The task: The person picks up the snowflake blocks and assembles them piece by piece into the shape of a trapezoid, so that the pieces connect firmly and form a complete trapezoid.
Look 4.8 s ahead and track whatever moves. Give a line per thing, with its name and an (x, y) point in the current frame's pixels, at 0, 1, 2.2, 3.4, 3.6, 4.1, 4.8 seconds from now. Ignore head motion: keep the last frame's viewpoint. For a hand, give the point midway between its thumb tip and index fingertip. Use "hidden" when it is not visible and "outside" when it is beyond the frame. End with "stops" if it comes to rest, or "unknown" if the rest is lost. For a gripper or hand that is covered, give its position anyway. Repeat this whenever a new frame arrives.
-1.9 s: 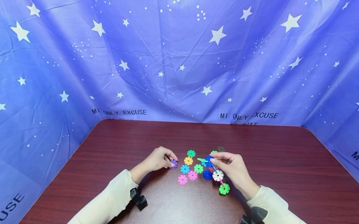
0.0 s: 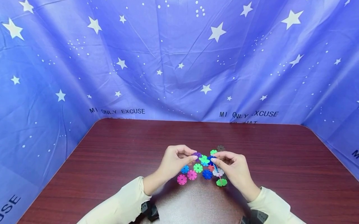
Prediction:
multicolored snowflake block chain: (216, 169) (221, 181) (221, 184) (220, 184) (220, 184) (222, 186) (222, 187)
purple snowflake block: (197, 157) (205, 161) (205, 164) (205, 166) stops
pink snowflake block: (182, 179) (182, 179) (182, 178) (197, 162) (197, 161) (198, 163) (198, 166)
left hand: (200, 157) (194, 170) (185, 180) (200, 164) (199, 163) (200, 165) (200, 167)
right hand: (215, 158) (212, 164) (212, 165) (210, 166) (208, 164) (206, 169) (204, 170)

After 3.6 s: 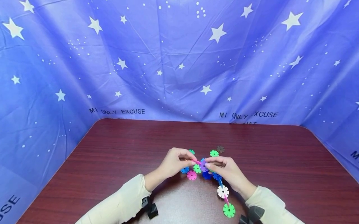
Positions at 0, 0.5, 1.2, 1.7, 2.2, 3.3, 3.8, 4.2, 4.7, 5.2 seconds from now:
multicolored snowflake block chain: (220, 184) (222, 186) (222, 187) (224, 184) (223, 184) (223, 184) (223, 184) (223, 183) (226, 185) (228, 186)
pink snowflake block: (197, 162) (199, 164) (198, 166) (199, 162) (202, 160) (201, 161) (201, 161) (201, 160) (205, 162) (207, 162)
light blue snowflake block: (185, 170) (185, 170) (185, 170) (185, 170) (185, 169) (184, 170) (189, 156) (193, 155) (198, 158) (199, 157)
left hand: (199, 164) (200, 165) (200, 167) (188, 161) (185, 170) (187, 171) (192, 156) (195, 156) (199, 157) (200, 157)

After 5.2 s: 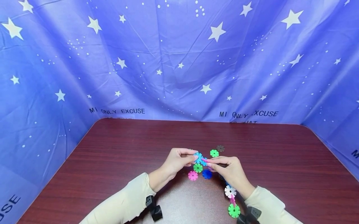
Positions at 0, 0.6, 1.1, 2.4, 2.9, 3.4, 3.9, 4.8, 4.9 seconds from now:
multicolored snowflake block chain: (228, 185) (224, 185) (222, 183) (220, 191) (208, 189) (198, 190) (190, 192) (188, 191) (187, 191)
purple snowflake block: hidden hidden (211, 169) (215, 174) (208, 174) (205, 176) hidden hidden hidden
pink snowflake block: (207, 162) (205, 159) (208, 161) (213, 166) (210, 167) (208, 172) (205, 178) (205, 183) (205, 183)
light blue snowflake block: (199, 157) (199, 155) (203, 156) (209, 159) (210, 158) (211, 164) (208, 171) (208, 175) (208, 175)
yellow snowflake block: (188, 161) (188, 161) (188, 161) (186, 164) (184, 165) (189, 168) (196, 175) (200, 180) (200, 179)
left hand: (200, 156) (200, 154) (196, 154) (190, 164) (187, 167) (192, 167) (199, 175) (202, 178) (202, 178)
right hand: (210, 164) (208, 163) (211, 159) (215, 161) (213, 161) (215, 165) (212, 171) (212, 178) (212, 178)

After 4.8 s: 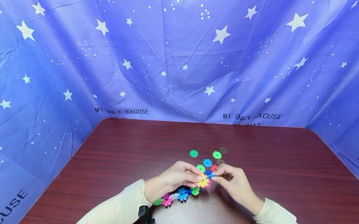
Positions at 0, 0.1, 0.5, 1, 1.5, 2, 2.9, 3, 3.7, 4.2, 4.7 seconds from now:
multicolored snowflake block chain: (190, 192) (190, 191) (188, 190) (194, 196) (199, 200) (197, 201) (194, 192) stops
light blue snowflake block: (211, 175) (211, 176) (209, 175) (214, 172) (217, 174) (218, 176) (218, 173) (218, 173) (217, 173) stops
yellow snowflake block: (203, 180) (203, 180) (201, 179) (206, 176) (210, 178) (210, 178) (210, 176) (209, 175) (209, 176) stops
left hand: (205, 179) (205, 179) (204, 176) (196, 171) (197, 177) (196, 180) (198, 176) (199, 177) (204, 177) stops
right hand: (215, 179) (215, 179) (213, 178) (217, 174) (219, 174) (220, 176) (221, 175) (221, 175) (220, 175) (218, 178) (219, 179)

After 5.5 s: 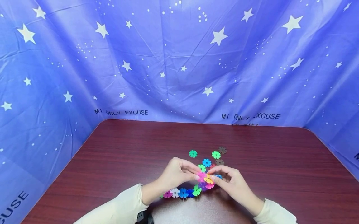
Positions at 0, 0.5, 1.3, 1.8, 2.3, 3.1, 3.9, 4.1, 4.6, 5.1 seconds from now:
multicolored snowflake block chain: (191, 193) (194, 192) (199, 195) (199, 195) (199, 193) (201, 180) (201, 182) stops
purple snowflake block: (203, 187) (207, 187) (212, 190) (212, 190) (212, 187) (213, 179) hidden hidden hidden hidden
pink snowflake block: (212, 186) (214, 187) (219, 189) (219, 189) (219, 188) hidden hidden hidden hidden hidden
light blue snowflake block: (221, 177) (224, 179) (228, 180) (228, 179) (229, 180) (229, 176) (228, 178) (229, 179) (229, 180) hidden
yellow snowflake block: (209, 179) (213, 181) (218, 184) (218, 185) (219, 184) hidden hidden hidden hidden hidden
pink snowflake block: (203, 177) (206, 178) (210, 179) (210, 180) (210, 179) (212, 172) (211, 175) (210, 174) (210, 177) (211, 179)
teal green snowflake block: (193, 154) (193, 154) (193, 154) (193, 155) (190, 157) (191, 166) (201, 174) (202, 174) (202, 177) (203, 178)
left hand: (204, 176) (199, 167) (196, 153) (195, 155) (195, 159) (195, 166) (204, 171) (205, 172) (205, 175) (207, 176)

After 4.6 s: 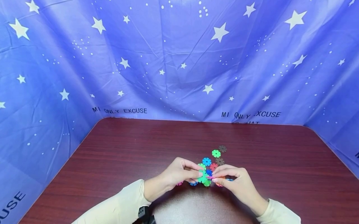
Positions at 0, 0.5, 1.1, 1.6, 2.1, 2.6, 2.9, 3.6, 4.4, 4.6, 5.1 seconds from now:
multicolored snowflake block chain: (202, 182) (203, 183) (207, 191) (211, 197) (211, 199) (210, 200) (211, 196) (209, 187) stops
purple snowflake block: hidden hidden (219, 186) (221, 193) (220, 194) (219, 195) (219, 190) (217, 183) stops
pink snowflake block: hidden hidden hidden (227, 191) (227, 191) (226, 192) (226, 188) (225, 183) stops
light blue snowflake block: (229, 180) hidden hidden (236, 189) (235, 190) (234, 191) (234, 186) (234, 176) stops
yellow snowflake block: hidden hidden (226, 180) (226, 186) (226, 187) (225, 187) hidden hidden (224, 172) stops
pink snowflake block: (211, 177) (212, 179) (217, 179) (218, 181) (217, 183) (216, 183) (217, 179) (217, 173) (215, 171) stops
teal green snowflake block: (203, 177) (204, 177) (208, 179) (209, 181) (209, 182) (208, 182) (208, 178) (208, 173) stops
light green snowflake block: (201, 167) (201, 167) (201, 167) (201, 167) (201, 168) (200, 170) (194, 171) (189, 168) (196, 170) stops
left hand: (206, 174) (207, 176) (199, 169) (200, 168) (203, 169) (203, 171) (198, 174) (192, 170) (201, 170) stops
right hand: (216, 181) (216, 183) (221, 180) (221, 182) (220, 183) (219, 183) (220, 180) (219, 174) stops

